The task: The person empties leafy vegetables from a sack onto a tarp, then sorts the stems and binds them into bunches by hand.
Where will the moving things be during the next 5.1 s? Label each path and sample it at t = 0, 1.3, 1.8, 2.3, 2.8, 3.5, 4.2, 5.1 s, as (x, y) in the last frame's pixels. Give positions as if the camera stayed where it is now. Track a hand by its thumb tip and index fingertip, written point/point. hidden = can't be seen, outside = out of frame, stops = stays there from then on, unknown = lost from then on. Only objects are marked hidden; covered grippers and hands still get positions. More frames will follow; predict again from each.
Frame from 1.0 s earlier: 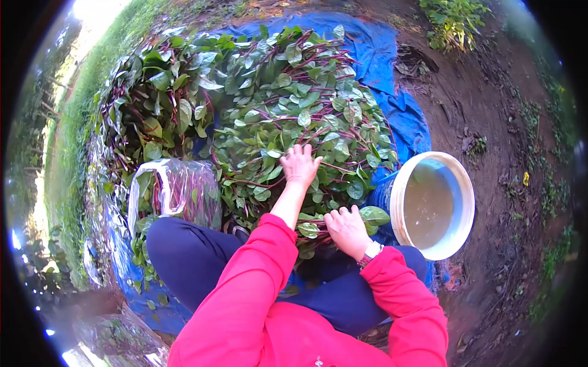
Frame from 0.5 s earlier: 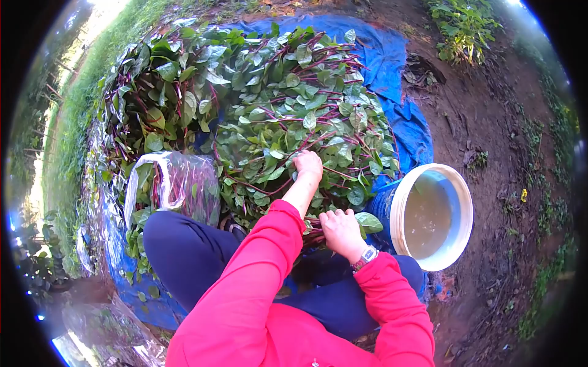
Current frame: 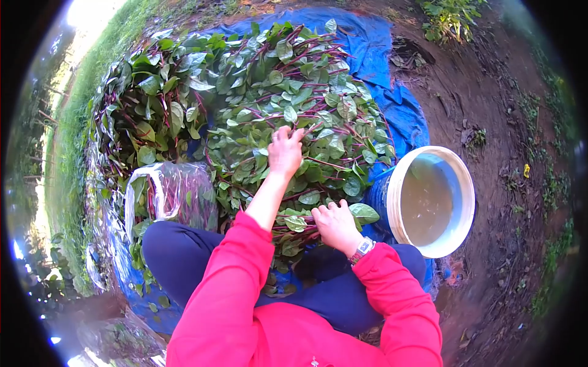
bunch of red-stemmed leafy greens: (308, 226) (302, 221) (302, 219) (312, 218) (306, 217) (310, 222) (301, 219) (300, 244)
leafy spinach stem: (292, 136) (305, 155) hidden hidden hidden hidden hidden hidden
leafy spinach stem: hidden hidden hidden (298, 143) (313, 183) hidden hidden hidden
leafy spinach stem: hidden hidden hidden hidden hidden (309, 160) (296, 198) hidden
left hand: (299, 141)/(299, 135) (305, 164)/(305, 159) (312, 204)/(314, 203) (307, 147)/(302, 140) (311, 189)/(318, 185) (312, 166)/(317, 153) (307, 201)/(311, 196) (277, 186)/(278, 185)
right hand: (323, 224)/(320, 217) (320, 215)/(313, 205) (322, 212)/(316, 202) (329, 211)/(328, 207) (323, 210)/(321, 203) (324, 215)/(321, 210) (322, 211)/(315, 200) (316, 239)/(314, 234)

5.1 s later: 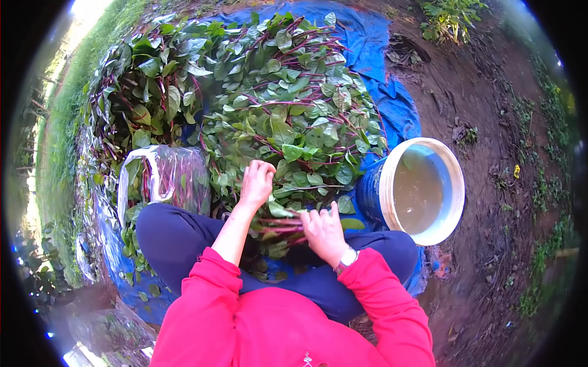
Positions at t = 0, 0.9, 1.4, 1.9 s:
left hand: (272, 170)/(273, 169) (294, 176)/(294, 170) (303, 177)/(295, 172) (311, 160)/(314, 149)

